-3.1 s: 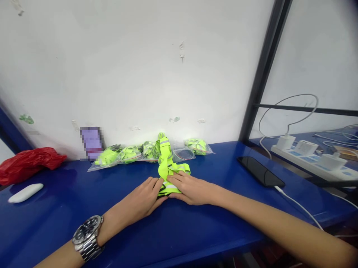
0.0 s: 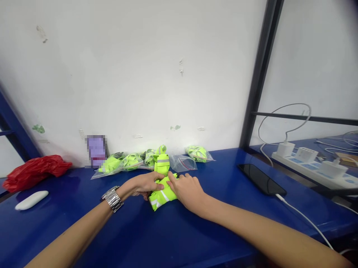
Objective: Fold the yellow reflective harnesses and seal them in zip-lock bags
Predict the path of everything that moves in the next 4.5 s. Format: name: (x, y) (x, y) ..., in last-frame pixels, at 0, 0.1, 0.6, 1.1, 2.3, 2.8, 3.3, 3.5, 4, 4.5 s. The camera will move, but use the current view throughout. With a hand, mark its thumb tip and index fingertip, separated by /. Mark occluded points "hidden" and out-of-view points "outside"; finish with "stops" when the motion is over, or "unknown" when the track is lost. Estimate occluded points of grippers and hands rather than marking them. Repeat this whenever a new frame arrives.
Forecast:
yellow reflective harness: (163, 186) (162, 185) (164, 180) (162, 177) (161, 190) (162, 190) (165, 186) (167, 184) (164, 192) (164, 190)
right hand: (171, 182)/(170, 177) (171, 183)/(169, 176) (169, 198)/(171, 188) (168, 195)/(168, 186) (163, 203)/(161, 186) (168, 205)/(161, 184) (168, 202)/(163, 179) (169, 200)/(163, 179) (169, 195)/(170, 194) (166, 171)/(172, 181)

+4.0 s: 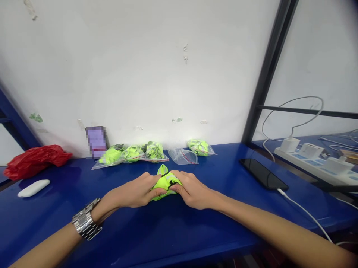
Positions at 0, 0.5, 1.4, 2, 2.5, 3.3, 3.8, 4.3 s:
yellow reflective harness: (166, 183) (165, 181) (164, 179) (169, 177) (169, 175) (178, 166) (180, 168) (183, 164)
right hand: (171, 186)/(171, 185) (168, 163)/(173, 173) (165, 193)/(166, 170) (168, 187)/(171, 175) (170, 187)/(169, 169) (176, 163)/(176, 156) (173, 165)/(174, 156) (175, 163)/(178, 154)

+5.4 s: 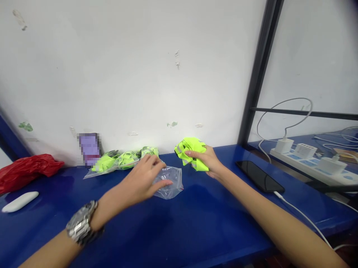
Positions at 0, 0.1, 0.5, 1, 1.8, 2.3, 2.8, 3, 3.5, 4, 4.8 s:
yellow reflective harness: (192, 153) (193, 154) (190, 157) (180, 171) (178, 180) (176, 180) (171, 189) (175, 193) (155, 184) (158, 174) (161, 173)
clear zip-lock bag: (168, 182) (155, 184) (149, 171) (136, 165) (146, 169) (146, 168) (149, 179) (148, 178) (151, 183) (161, 172) (159, 170)
left hand: (172, 186)/(168, 170) (170, 188)/(171, 162) (174, 189)/(169, 158) (167, 175)/(168, 157) (166, 179)/(180, 169) (169, 185)/(169, 160) (170, 189)/(181, 173) (173, 192)/(181, 169) (174, 190)/(173, 164) (168, 184)/(163, 151) (145, 156)/(145, 157)
right hand: (187, 153)/(188, 146) (187, 153)/(188, 146) (184, 158)/(184, 151) (175, 176)/(171, 162) (168, 181)/(175, 175) (167, 183)/(172, 172) (167, 184)/(171, 182) (167, 185)/(166, 181) (166, 190)/(169, 186) (173, 169)/(176, 164) (174, 152)/(174, 155)

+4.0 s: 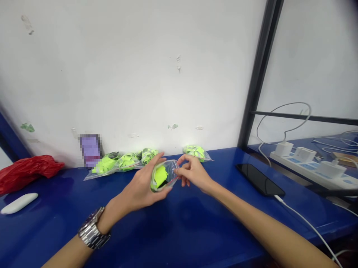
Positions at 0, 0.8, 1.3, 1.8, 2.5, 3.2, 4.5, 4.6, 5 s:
yellow reflective harness: (159, 177) (162, 175) (161, 173) (160, 175) (162, 180) (161, 183) stops
clear zip-lock bag: (163, 176) (162, 173) (161, 171) (160, 173) (161, 178) (160, 181) stops
left hand: (169, 187)/(164, 154) (146, 158)/(146, 160) (146, 154)/(146, 153) (147, 157)/(143, 145) (150, 164)/(151, 165) (158, 165)/(158, 167) (157, 165)/(155, 169) (157, 165)/(155, 170) (161, 167)/(160, 171)
right hand: (174, 172)/(177, 166) (175, 155)/(175, 158) (181, 152)/(176, 144) (181, 156)/(182, 147) (178, 160)/(178, 163) (170, 164)/(171, 167) (169, 162)/(168, 166) (171, 162)/(169, 165) (177, 165)/(171, 167)

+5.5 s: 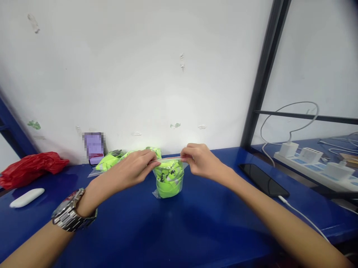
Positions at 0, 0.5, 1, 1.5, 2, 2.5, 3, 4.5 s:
yellow reflective harness: (169, 179) (170, 182) (169, 154) stops
clear zip-lock bag: (169, 177) (169, 181) (168, 155) stops
yellow reflective harness: (200, 150) (200, 150) (200, 150) (193, 152) (158, 181) (167, 174) (169, 174) (170, 180)
clear zip-lock bag: (202, 152) (202, 152) (202, 152) (193, 153) (155, 185) (165, 185) (167, 184) (171, 179)
left hand: (158, 163)/(155, 166) (160, 157)/(158, 163) (158, 171)/(159, 170) (155, 183)/(156, 185) (167, 182)/(162, 193) (166, 186)/(167, 199) (163, 191)/(161, 201) (156, 197)/(157, 195)
right hand: (188, 160)/(183, 163) (174, 176)/(173, 164) (176, 168)/(169, 158) (204, 160)/(201, 161) (167, 181)/(167, 185) (168, 188)/(169, 193) (176, 187)/(178, 191) (189, 161)/(186, 164)

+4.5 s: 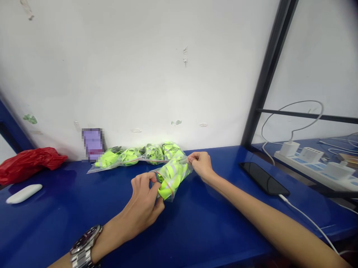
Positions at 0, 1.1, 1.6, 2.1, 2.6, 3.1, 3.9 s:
yellow reflective harness: (172, 177) (158, 194) (156, 200) (154, 165) (155, 192) (155, 192) (156, 175)
clear zip-lock bag: (175, 176) (201, 156) stops
left hand: (157, 194)/(159, 192) (125, 186)/(127, 184) (156, 183)/(149, 182) (121, 150)/(118, 150) (127, 161)/(123, 158) (158, 174)/(157, 159) (138, 176)/(147, 150)
right hand: (191, 159)/(187, 161) (206, 138)/(202, 137) (158, 202)/(166, 194) (186, 147)/(188, 158) (188, 163)/(180, 159) (168, 184)/(170, 180) (179, 171)/(181, 170)

